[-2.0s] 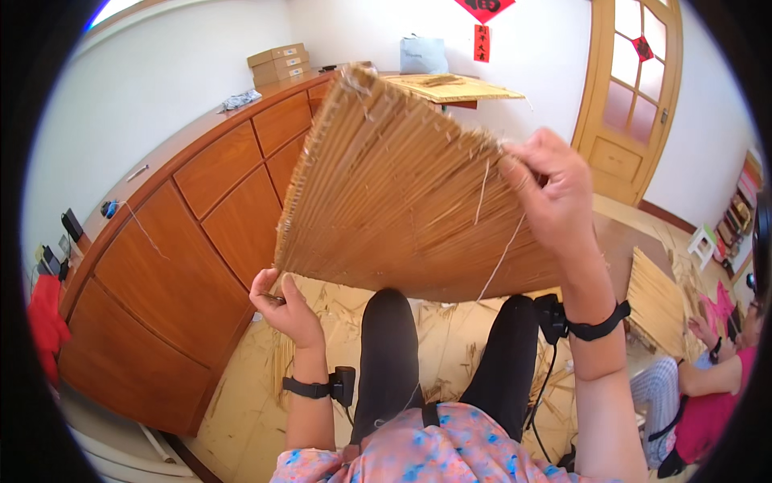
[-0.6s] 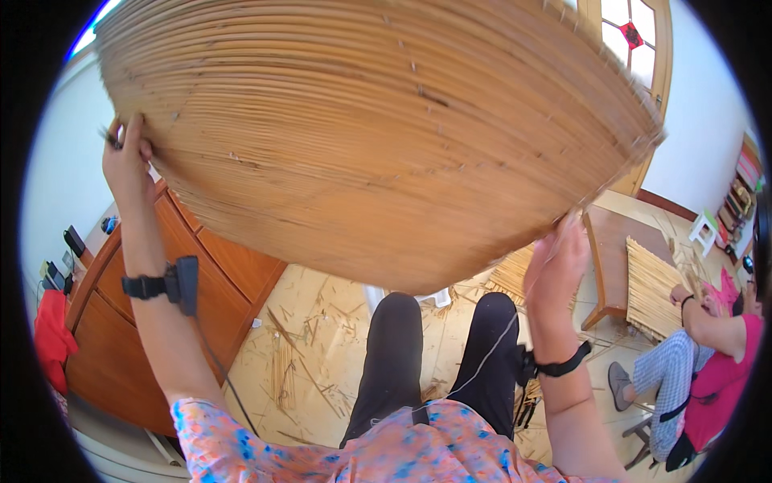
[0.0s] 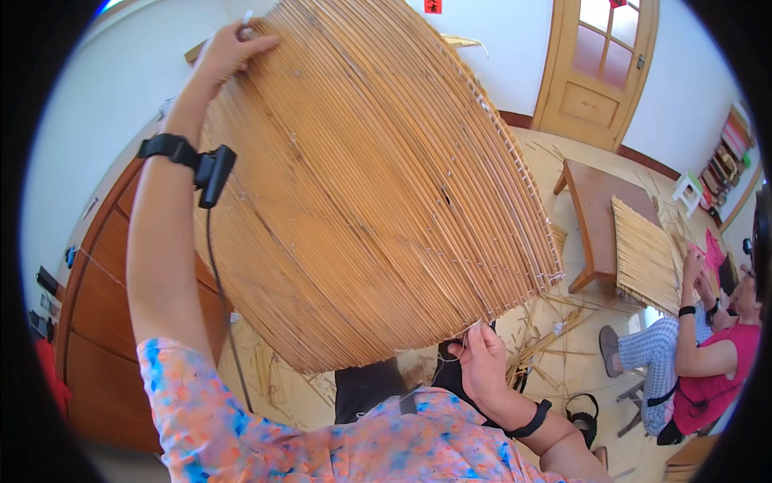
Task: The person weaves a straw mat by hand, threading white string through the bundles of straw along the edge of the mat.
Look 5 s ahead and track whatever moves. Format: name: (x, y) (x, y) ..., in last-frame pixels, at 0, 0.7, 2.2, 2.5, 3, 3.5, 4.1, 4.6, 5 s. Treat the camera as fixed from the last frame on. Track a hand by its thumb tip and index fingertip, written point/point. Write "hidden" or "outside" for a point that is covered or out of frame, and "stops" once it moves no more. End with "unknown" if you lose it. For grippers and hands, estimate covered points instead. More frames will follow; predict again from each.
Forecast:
large woven straw mat: (368, 193) (413, 260) (398, 271) (400, 268) (400, 264) (400, 263) (406, 265) (411, 265) (413, 267)
thread snips with yellow end: (246, 33) (379, 175) (366, 221) stops
white string with needle: (442, 357) (467, 357) (465, 382) (457, 381) (428, 361) (423, 367) stops
left hand: (275, 41)/(260, 21) (385, 181)/(380, 171) (422, 359)/(421, 348) (412, 354)/(421, 321) (406, 351)/(422, 324) (414, 342)/(419, 317) (405, 316)/(402, 310) (409, 317)/(411, 313) (405, 316)/(408, 312)
right hand: (475, 326)/(464, 327) (480, 322)/(470, 331) (475, 349)/(464, 355) (462, 347)/(453, 350) (431, 340)/(441, 351) (429, 339)/(423, 338) (426, 342)/(424, 348) stops

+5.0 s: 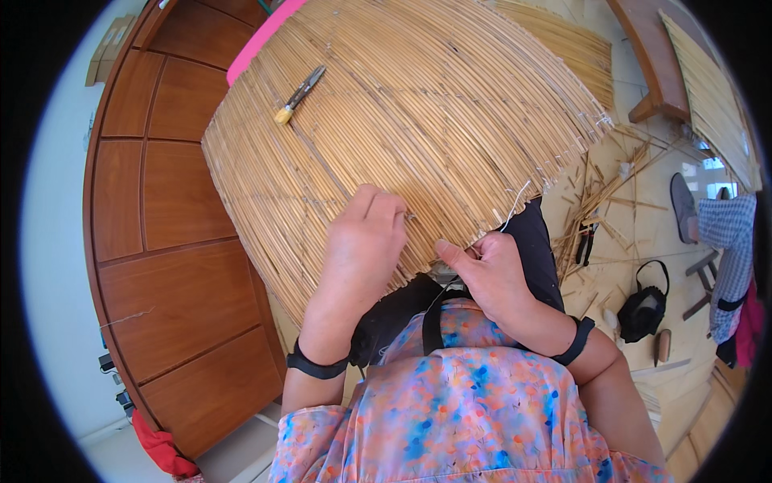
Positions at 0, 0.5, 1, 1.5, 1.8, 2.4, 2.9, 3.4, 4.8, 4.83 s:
large woven straw mat: (386, 135) (378, 137) (361, 141) (347, 145) (345, 147) (324, 150) (325, 147) (321, 147) (349, 130) (349, 130)
white string with needle: (446, 286) (442, 284) (447, 280) (457, 284) (463, 287) (475, 292) (472, 285) (464, 273) (524, 297) (524, 296)
left hand: (397, 218)/(398, 212) (405, 275)/(415, 234) (407, 273)/(420, 230) (415, 273)/(420, 224) (418, 272)/(425, 225) (442, 277)/(403, 218) (407, 267)/(391, 215) (410, 277)/(378, 220) (427, 291)/(421, 233) (436, 289)/(434, 230)
right hand: (438, 245)/(443, 257) (442, 246)/(441, 252) (449, 248)/(449, 250) (455, 249)/(452, 245) (458, 246)/(458, 246) (466, 237)/(468, 239) (466, 233)/(470, 245) (468, 230)/(473, 240) (559, 203)/(550, 203) (560, 198)/(550, 197)

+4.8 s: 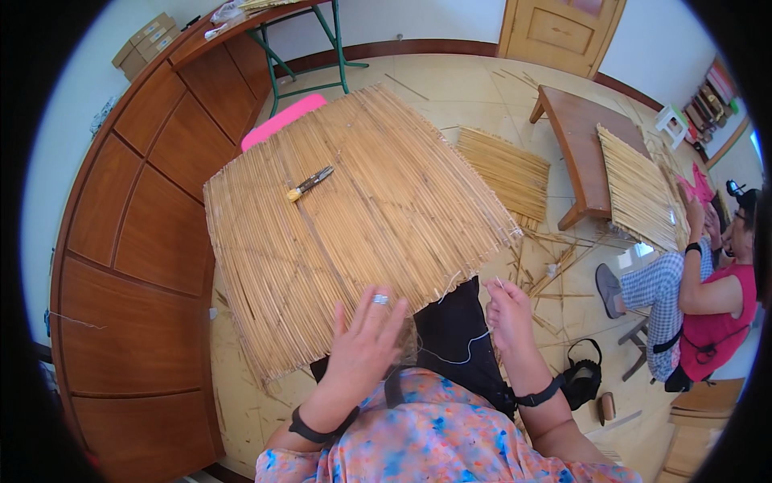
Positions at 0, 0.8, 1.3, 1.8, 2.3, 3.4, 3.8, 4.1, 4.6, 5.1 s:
large woven straw mat: (350, 220) (352, 215) (367, 218) (366, 210) (370, 202) (360, 209) (360, 224) (362, 225) (363, 232) (368, 229)
left hand: (395, 351)/(399, 301) (406, 329)/(420, 297) (406, 345)/(422, 305) (381, 239)/(402, 211) (393, 221)/(416, 198) (390, 190)/(398, 176) (388, 198)/(395, 185) (408, 304)/(414, 276) (433, 315)/(428, 310) (411, 305)/(429, 279)
right hand: (491, 283)/(484, 283) (475, 271)/(488, 287) (466, 264)/(475, 284) (461, 270)/(457, 277) (458, 286)/(452, 283) (459, 279)/(456, 289) (460, 269)/(471, 288) (473, 290)/(467, 300) (469, 308)/(466, 308) (466, 302)/(465, 298)

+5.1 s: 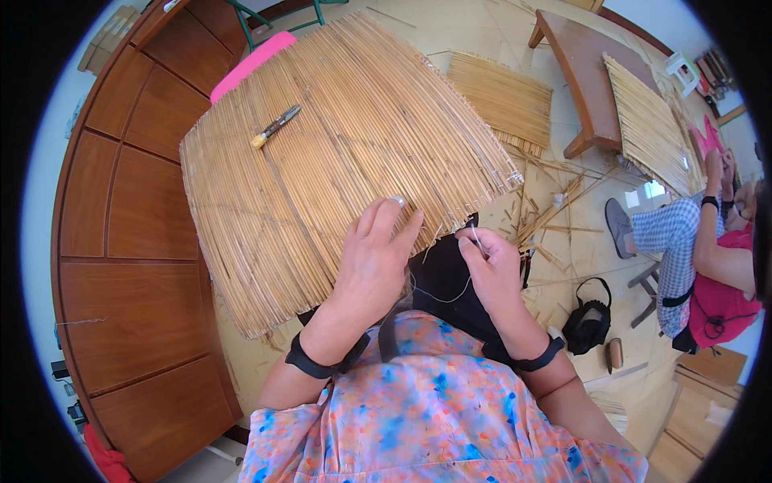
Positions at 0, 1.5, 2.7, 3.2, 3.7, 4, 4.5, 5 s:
white string with needle: (456, 297) (437, 296) (438, 297) (434, 296) (435, 295) (432, 294) (433, 293) (439, 293)
left hand: (397, 246)/(416, 215) (397, 249)/(414, 212) (400, 248)/(409, 208) (397, 234)/(405, 204) (390, 247)/(421, 208) (400, 248)/(420, 208) (421, 274)/(435, 211) (409, 257)/(433, 204)
right hand: (462, 239)/(461, 235) (443, 239)/(452, 262) (436, 247)/(437, 248) (431, 246)/(439, 254) (435, 244)/(441, 258) (434, 239)/(437, 251) (437, 241)/(445, 256) (445, 242)/(447, 256)

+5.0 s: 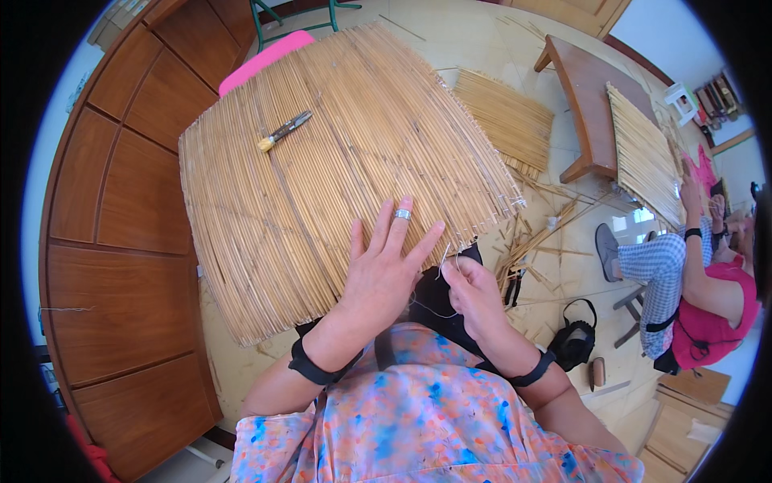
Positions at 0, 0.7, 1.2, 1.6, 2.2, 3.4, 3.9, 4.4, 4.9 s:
white string with needle: (439, 312) (441, 307) (415, 313) (434, 310) (429, 311) (398, 315) (424, 320) (418, 314) (432, 290)
left hand: (411, 274)/(440, 225) (428, 323)/(440, 303) (382, 302)/(397, 307) (424, 316)/(432, 304) (420, 305)/(427, 306) (374, 291)/(382, 294) (415, 323)/(424, 323) (404, 330)/(426, 307) (423, 322)/(426, 279)
right hand: (448, 263)/(448, 276) (439, 320)/(430, 326) (437, 320)/(428, 334) (429, 319)/(421, 322) (423, 322)/(414, 317) (425, 318)/(420, 305) (416, 329)/(413, 309) (433, 306)/(428, 298) (431, 296)/(427, 289)

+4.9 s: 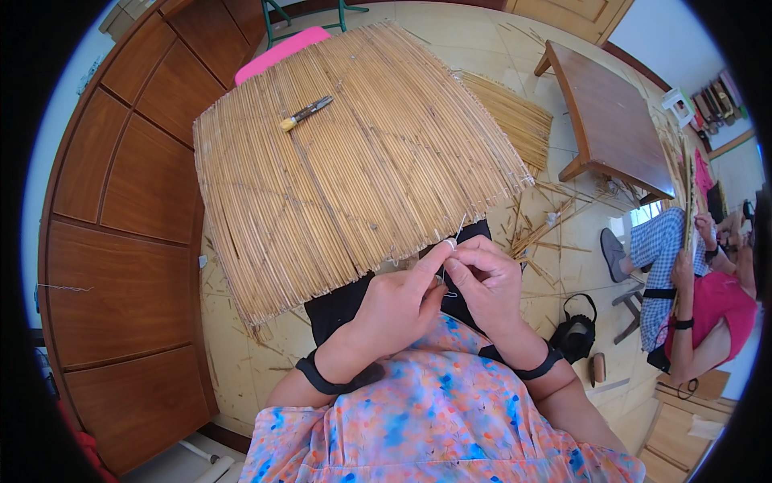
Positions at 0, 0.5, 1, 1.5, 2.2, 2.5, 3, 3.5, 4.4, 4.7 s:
thread snips with yellow end: (306, 114) (306, 114) (306, 114) (306, 114) (306, 114) (306, 114) (306, 114) (306, 114) (332, 189) (408, 261)
white string with needle: (449, 256) (438, 248) (438, 262) (461, 281) (444, 250) (458, 231) (415, 257) (418, 251) (462, 231) (447, 232)
left hand: (438, 290)/(444, 244) (419, 272)/(418, 263) (419, 262)/(422, 256) (428, 303)/(450, 285) (417, 282)/(438, 246) (408, 293)/(407, 260) (408, 252)/(407, 251) (269, 124)/(265, 122) (339, 202)/(341, 174) (397, 276)/(411, 239)
right hand: (448, 262)/(444, 255) (466, 250)/(462, 242) (452, 276)/(442, 254) (467, 256)/(462, 247) (446, 250)/(427, 254) (453, 244)/(435, 253) (425, 273)/(412, 272) (434, 257)/(424, 262) (469, 233)/(456, 237) (453, 242)/(442, 245)

